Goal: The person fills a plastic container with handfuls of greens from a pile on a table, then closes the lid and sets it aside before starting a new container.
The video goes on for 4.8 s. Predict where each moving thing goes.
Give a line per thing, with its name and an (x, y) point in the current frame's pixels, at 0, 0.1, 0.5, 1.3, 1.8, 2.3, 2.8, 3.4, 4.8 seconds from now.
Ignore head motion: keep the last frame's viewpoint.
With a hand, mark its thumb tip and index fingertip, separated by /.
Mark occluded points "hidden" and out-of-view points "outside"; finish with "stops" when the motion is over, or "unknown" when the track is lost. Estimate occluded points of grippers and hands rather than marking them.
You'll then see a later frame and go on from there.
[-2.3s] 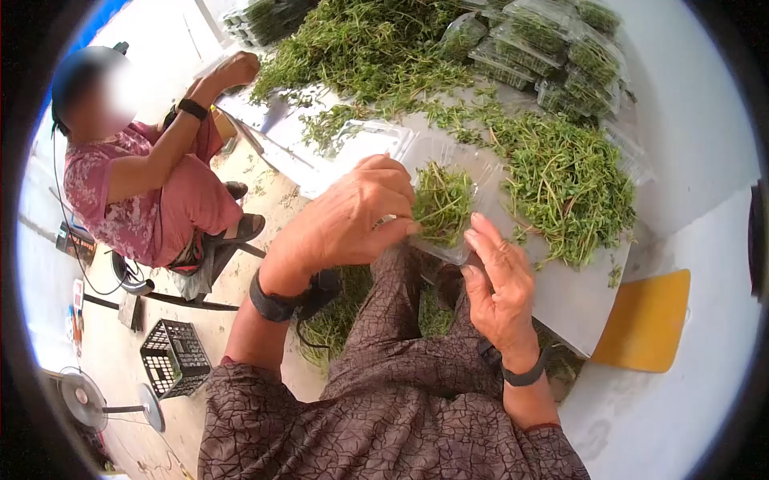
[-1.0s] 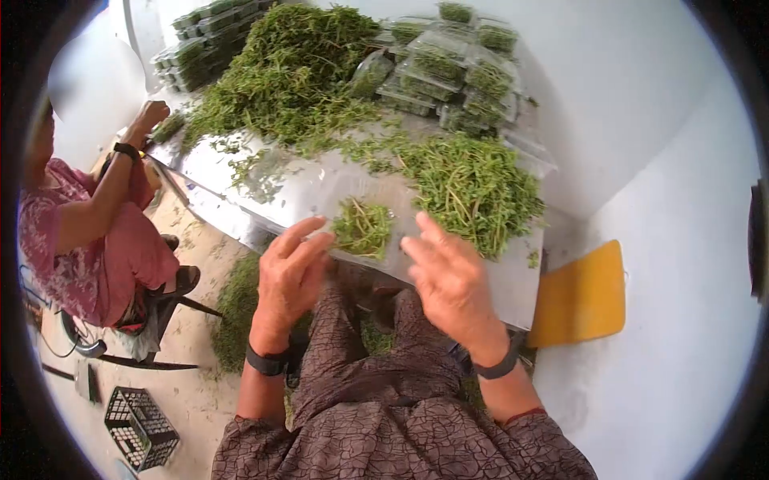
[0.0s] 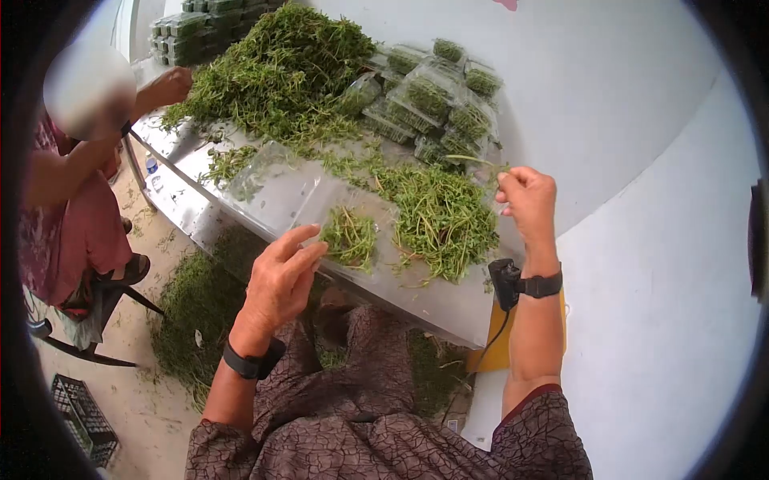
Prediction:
clear plastic clamshell container: (334, 223) (334, 223) (329, 226) (340, 226) (334, 225) (336, 225) (337, 213) (340, 213) (351, 222)
small leafy green sprig: hidden hidden hidden (481, 230) (506, 172) (383, 206) hidden hidden hidden
left hand: (314, 262)/(321, 248) (314, 262)/(322, 247) (314, 265)/(328, 248) (319, 263)/(330, 247) (316, 262)/(331, 249) (317, 264)/(331, 249) (317, 269)/(332, 249) (317, 267)/(337, 248) (301, 255)/(318, 234)
right hand: (499, 176)/(497, 183) (500, 168)/(492, 174) (440, 198)/(448, 191) (485, 229)/(485, 236) (510, 177)/(502, 182) (395, 211)/(394, 208) (349, 286)/(345, 258) (367, 251)/(370, 231) (386, 283)/(383, 259)

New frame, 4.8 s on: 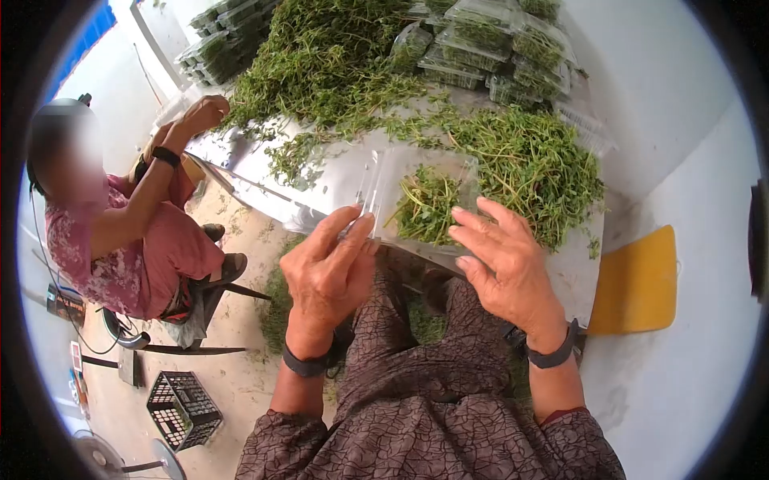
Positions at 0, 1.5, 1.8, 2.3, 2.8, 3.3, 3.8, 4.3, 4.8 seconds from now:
clear plastic clamshell container: (411, 196) (421, 187) (425, 193) (421, 183) (421, 177) (410, 200) (407, 203) (398, 200) (398, 200)
small bunch of green sprigs: hidden hidden hidden hidden hidden hidden hidden (539, 171) (566, 133)
left hand: (360, 241)/(371, 218) (425, 230)/(402, 232) (426, 225)/(416, 202) (452, 251)/(440, 238) (453, 226)/(447, 202) (375, 258)/(383, 232) (389, 249)/(401, 230) (376, 242)/(385, 221) (371, 241)/(382, 212)
right hand: (463, 261)/(457, 233) (454, 265)/(449, 235) (459, 262)/(456, 228) (463, 260)/(464, 226) (460, 263)/(460, 228) (457, 260)/(453, 228) (534, 217)/(539, 177) (545, 177)/(539, 160) (583, 131)/(581, 115)

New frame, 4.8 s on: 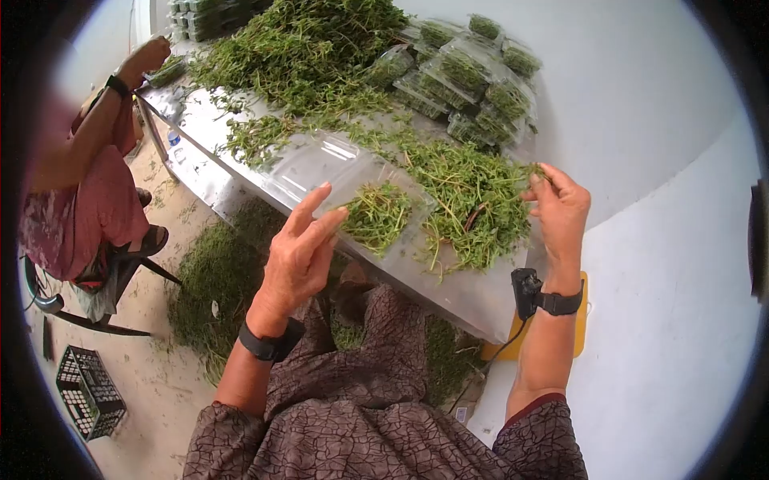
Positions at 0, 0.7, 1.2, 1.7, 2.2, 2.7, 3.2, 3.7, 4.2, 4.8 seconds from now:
clear plastic clamshell container: (358, 202) (358, 202) (364, 200) (373, 195) (375, 190) (385, 189) (378, 193) (377, 196) (386, 204) (392, 205)
small bunch of green sprigs: (517, 176) (383, 214) hidden hidden hidden hidden hidden hidden hidden hidden
left hand: (322, 235)/(344, 209) (327, 242)/(334, 208) (326, 239)/(333, 213) (351, 248)/(356, 220) (353, 231)/(355, 214) (377, 259)/(371, 222) (382, 260)/(372, 247) (371, 234)/(361, 219) (364, 223)/(349, 211) (389, 242)/(380, 212)
right hand: (532, 178)/(532, 164) (425, 220)/(420, 191) (408, 259)/(407, 231) (383, 260)/(387, 240) (373, 262)/(384, 253) (398, 246)/(406, 220) (396, 240)/(404, 228) (398, 250)/(411, 224) (403, 271)/(415, 239) (412, 268)/(429, 231)

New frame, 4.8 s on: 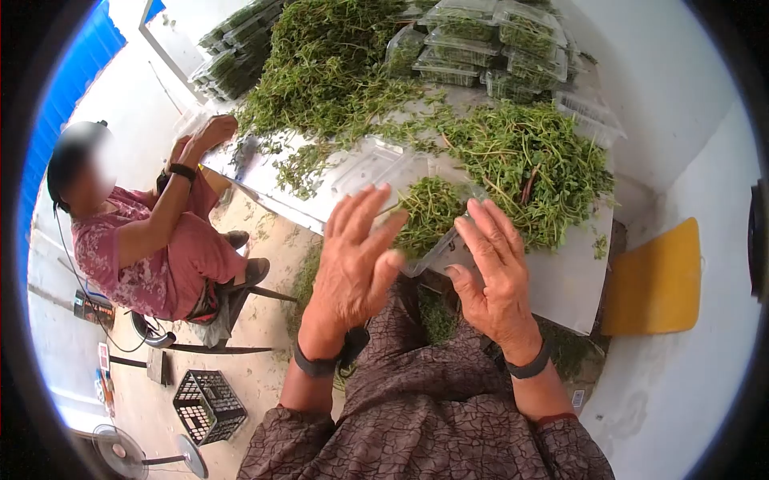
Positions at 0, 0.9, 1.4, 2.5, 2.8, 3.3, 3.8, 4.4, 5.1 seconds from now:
clear plastic clamshell container: (418, 202) (407, 203) (389, 206) (375, 200) (375, 200) (395, 192) (392, 189) (403, 186) (400, 188)
small bunch of green sprigs: hidden hidden (552, 166) (410, 183) (398, 208) hidden hidden hidden hidden
left hand: (399, 248)/(401, 214) (372, 268)/(380, 232) (378, 254)/(381, 231) (387, 254)/(368, 220) (374, 254)/(359, 227) (408, 258)/(395, 231) (360, 251)/(375, 209) (403, 246)/(394, 230) (395, 246)/(386, 231)
right hand: (450, 265)/(458, 221) (512, 241)/(522, 206) (547, 175)/(566, 168) (421, 168)/(429, 175) (445, 211)/(451, 192) (420, 258)/(422, 238) stops

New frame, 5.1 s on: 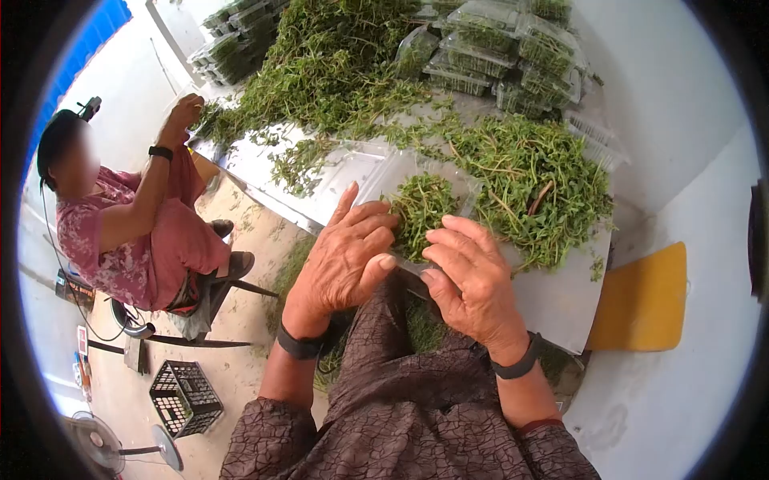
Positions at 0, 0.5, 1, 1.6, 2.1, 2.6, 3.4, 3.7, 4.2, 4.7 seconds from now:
clear plastic clamshell container: (408, 197) (399, 206) (390, 215) (382, 216) (385, 214) (375, 218) (386, 217) stops
green sprig with reddish stem: hidden hidden hidden (555, 185) (564, 142) (423, 216) (405, 226) (398, 224) (393, 219) hidden
left hand: (400, 257)/(388, 239) (367, 265)/(371, 243) (371, 259)/(375, 245) (369, 268)/(373, 250) (370, 265)/(373, 249) (368, 262)/(371, 249) (372, 266)/(378, 247) (357, 258)/(371, 239) (360, 249)/(360, 225) (398, 277)/(386, 228)
right hand: (428, 272)/(430, 253) (428, 268)/(431, 246) (559, 208)/(577, 201) (564, 179)/(570, 187) (608, 123)/(597, 129) (456, 186)/(457, 190) (422, 234)/(443, 233) (446, 227)/(447, 204) (423, 267)/(423, 248) (460, 271)/(443, 235)

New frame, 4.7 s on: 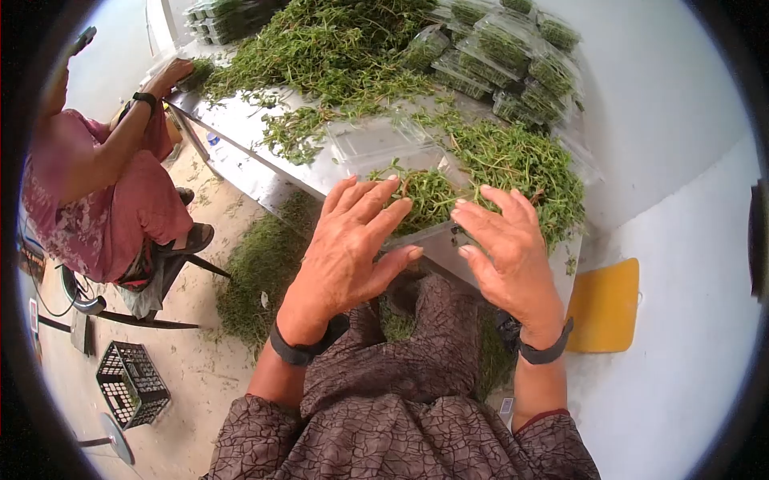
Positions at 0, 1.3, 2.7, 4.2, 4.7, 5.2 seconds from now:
clear plastic clamshell container: (408, 185) (425, 177) (434, 176) (415, 177) (413, 175) (407, 175)
left hand: (413, 252)/(408, 201) (437, 250)/(455, 213) (430, 251)/(452, 224) (450, 236)/(459, 212) (447, 230)/(457, 201) (448, 237)/(445, 222)
right hand: (469, 251)/(460, 215) (461, 246)/(481, 204) (477, 230)/(495, 205) (465, 242)/(469, 206) (468, 237)/(478, 205) (463, 236)/(465, 208)

